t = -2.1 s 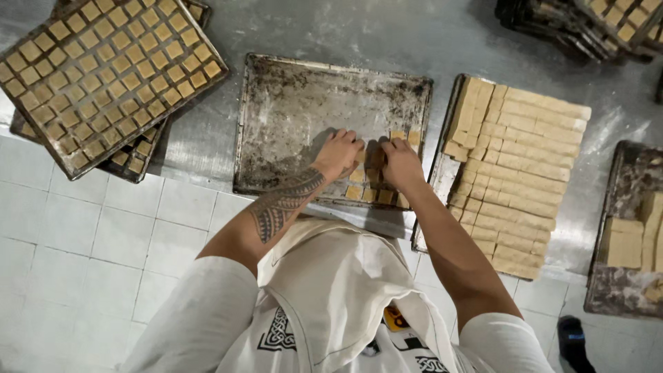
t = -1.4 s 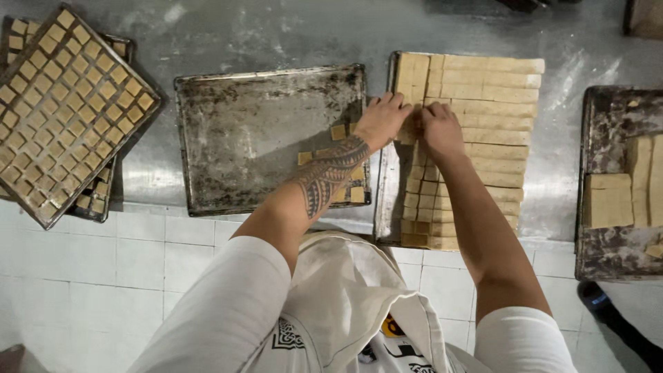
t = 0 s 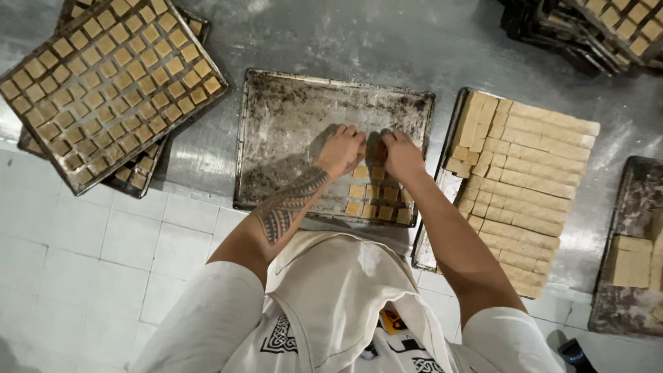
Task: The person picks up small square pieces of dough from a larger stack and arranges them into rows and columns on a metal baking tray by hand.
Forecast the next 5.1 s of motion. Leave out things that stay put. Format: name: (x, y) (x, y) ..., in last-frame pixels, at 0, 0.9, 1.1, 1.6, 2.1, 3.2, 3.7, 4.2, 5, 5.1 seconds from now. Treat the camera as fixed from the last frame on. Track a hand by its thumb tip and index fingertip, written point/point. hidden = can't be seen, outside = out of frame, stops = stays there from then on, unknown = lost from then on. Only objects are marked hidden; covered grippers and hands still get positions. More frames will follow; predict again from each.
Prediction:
square dough piece: hidden hidden (458, 161) (436, 125) (402, 133) stops
square dough piece: hidden hidden (470, 160) (477, 153) (419, 136) stops
square dough piece: hidden hidden hidden hidden hidden (462, 153) (462, 137) (406, 113) stops
square dough piece: hidden hidden hidden hidden hidden (475, 164) (492, 146) (422, 115) stops
left hand: (358, 154)/(359, 140) (457, 157)/(469, 144) (464, 157)/(459, 153) (439, 134)/(430, 131) (397, 140)/(401, 126) (455, 171)/(453, 163) (465, 140)/(457, 137) (406, 108)/(405, 103) (418, 133)/(426, 117) (437, 161)/(443, 146)
right hand: (389, 154)/(384, 138) (486, 162)/(484, 148) (483, 163)/(483, 154) (478, 151)/(479, 148) (429, 140)/(426, 127) (473, 173)/(477, 164) (494, 149)/(497, 145) (426, 113)/(429, 105) (484, 143)/(486, 134) (482, 160)/(481, 151)

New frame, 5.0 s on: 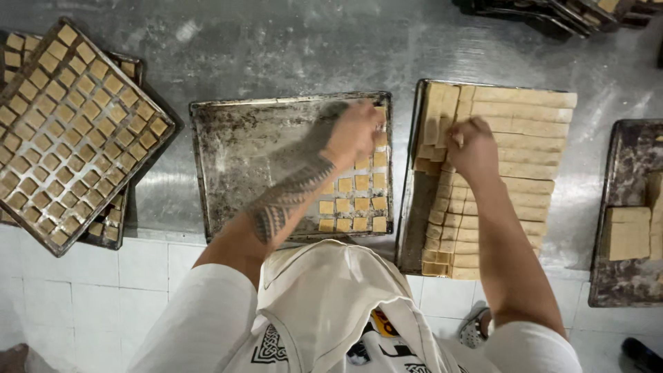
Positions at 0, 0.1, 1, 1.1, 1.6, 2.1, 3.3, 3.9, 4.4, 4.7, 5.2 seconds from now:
square dough piece: hidden hidden (416, 145) (386, 140) (323, 144) stops
square dough piece: hidden hidden (448, 154) (422, 157) (342, 142) stops
square dough piece: hidden hidden hidden hidden hidden hidden (419, 165) (322, 120) stops
square dough piece: hidden hidden hidden hidden hidden hidden (437, 160) (343, 115) stops
left hand: (377, 139)/(383, 121) (402, 166)/(405, 148) (417, 150)/(411, 148) (387, 144)/(382, 140) (321, 158)/(320, 140) (322, 158)/(322, 137) (412, 168)/(417, 160) (323, 120)/(318, 115) (319, 130)/(318, 110) (324, 154)/(324, 138) (344, 157)/(345, 136)
right hand: (446, 140)/(447, 131) (447, 159)/(444, 149) (447, 154)/(449, 150) (422, 158)/(425, 154) (348, 148)/(342, 133) (360, 149)/(362, 133) (441, 159)/(445, 154) (341, 115)/(340, 104) (351, 128)/(350, 109) (353, 150)/(346, 131) (418, 157)/(424, 148)

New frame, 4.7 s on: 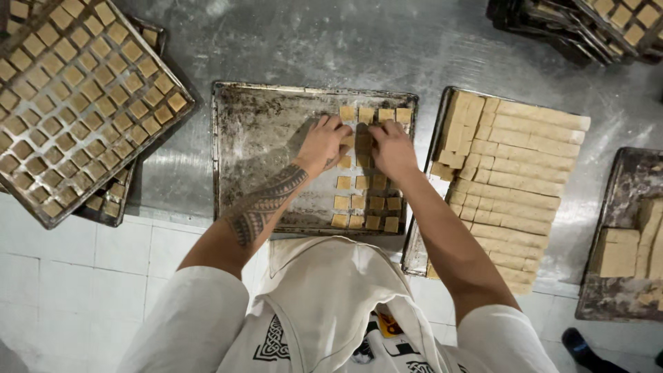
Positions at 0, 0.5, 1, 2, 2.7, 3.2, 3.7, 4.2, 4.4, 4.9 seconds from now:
square dough piece: hidden hidden hidden (436, 180) (296, 220) (300, 224) stops
square dough piece: hidden hidden hidden (448, 184) (325, 214) (320, 221) stops
left hand: (346, 149)/(348, 133) (367, 155)/(370, 134) (437, 170)/(451, 153) (438, 189)/(432, 185) (299, 228)/(301, 220) (296, 236)/(298, 217) (306, 226)/(307, 208) (430, 172)/(439, 158) (447, 160)/(453, 141) (462, 143)/(454, 141)
right hand: (376, 149)/(371, 129) (439, 162)/(445, 154) (456, 176)/(464, 162) (451, 188)/(457, 183) (326, 222)/(324, 213) (325, 233)/(320, 215) (374, 214)/(379, 198) (468, 170)/(470, 157) (470, 160)/(474, 142) (472, 156)/(474, 142)

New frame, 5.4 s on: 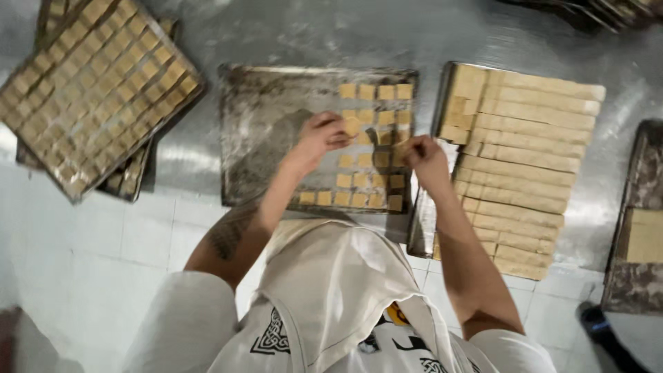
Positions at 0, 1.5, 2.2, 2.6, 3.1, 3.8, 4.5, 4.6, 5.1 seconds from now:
square dough piece: (351, 126) hidden (312, 180) stops
square dough piece: (403, 151) hidden (330, 182) stops
square dough piece: hidden hidden (353, 155) (311, 173) (310, 171) (308, 155) (306, 162) stops
square dough piece: hidden hidden hidden (456, 116) (459, 116) (371, 148) (332, 162) (329, 161) hidden
left hand: (341, 123)/(342, 123) (370, 143)/(378, 131) (360, 155)/(351, 153) (312, 168)/(305, 168) (309, 167)/(304, 167) (309, 160)/(307, 149) (297, 171)/(299, 154) (297, 171)/(299, 153) (365, 165)/(369, 148)
right hand: (407, 148)/(408, 147) (463, 169)/(468, 160) (454, 130)/(459, 114) (454, 128)/(457, 115) (454, 129)/(457, 115) (368, 153)/(368, 149) (328, 169)/(323, 151) (325, 167)/(325, 149) (468, 153)/(470, 145)

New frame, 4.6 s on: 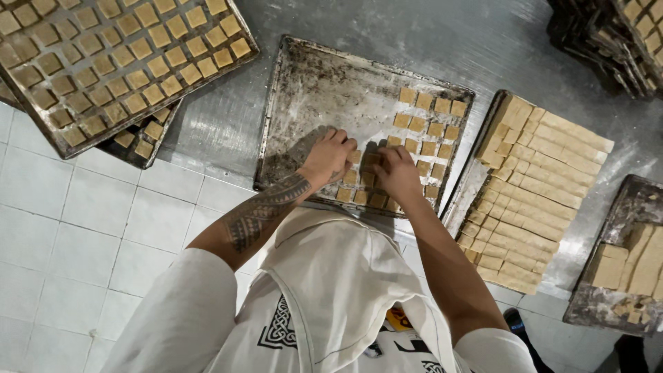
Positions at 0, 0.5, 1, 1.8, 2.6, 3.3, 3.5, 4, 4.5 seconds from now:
square dough piece: hidden hidden hidden hidden (503, 135) (477, 118) (397, 130) (359, 138) (361, 137)
square dough piece: hidden hidden hidden hidden (530, 146) (519, 144) (447, 156) (380, 141) (381, 135)
left hand: (346, 165)/(352, 148) (418, 173)/(425, 157) (487, 163)/(501, 148) (505, 151)/(511, 133) (505, 141)/(504, 130) (481, 123)/(476, 117) (401, 135)/(396, 132) (357, 146)/(360, 131) (354, 145)/(360, 139)
right hand: (376, 167)/(381, 150) (509, 180)/(513, 173) (520, 160)/(522, 144) (531, 146)/(528, 139) (535, 145)/(537, 144) (525, 145)/(524, 142) (453, 156)/(449, 151) (386, 148)/(383, 134) (388, 150)/(392, 130)

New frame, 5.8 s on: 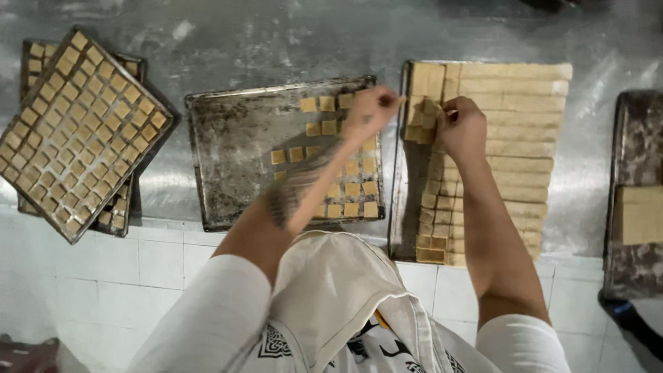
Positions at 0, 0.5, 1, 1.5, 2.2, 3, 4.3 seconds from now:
square dough piece: (399, 100) (267, 128) (273, 136) stops
square dough piece: (440, 110) (295, 130) (291, 131) hidden hidden (295, 129) (295, 129)
square dough piece: hidden hidden hidden hidden (419, 124) (265, 110) (270, 108)
square dough piece: hidden hidden hidden hidden (436, 125) (329, 123) (288, 103)
left hand: (396, 104)/(394, 103) (270, 131)/(270, 128) (273, 143)/(273, 126) (338, 139)/(337, 127) (417, 140)/(418, 124) (272, 110)/(267, 110) (382, 139)/(383, 124)
right hand: (440, 113)/(447, 110) (302, 133)/(301, 124) (304, 130)/(290, 119) (437, 115)/(437, 110) (433, 135)/(437, 121) (331, 123)/(337, 120) (437, 133)/(443, 125)

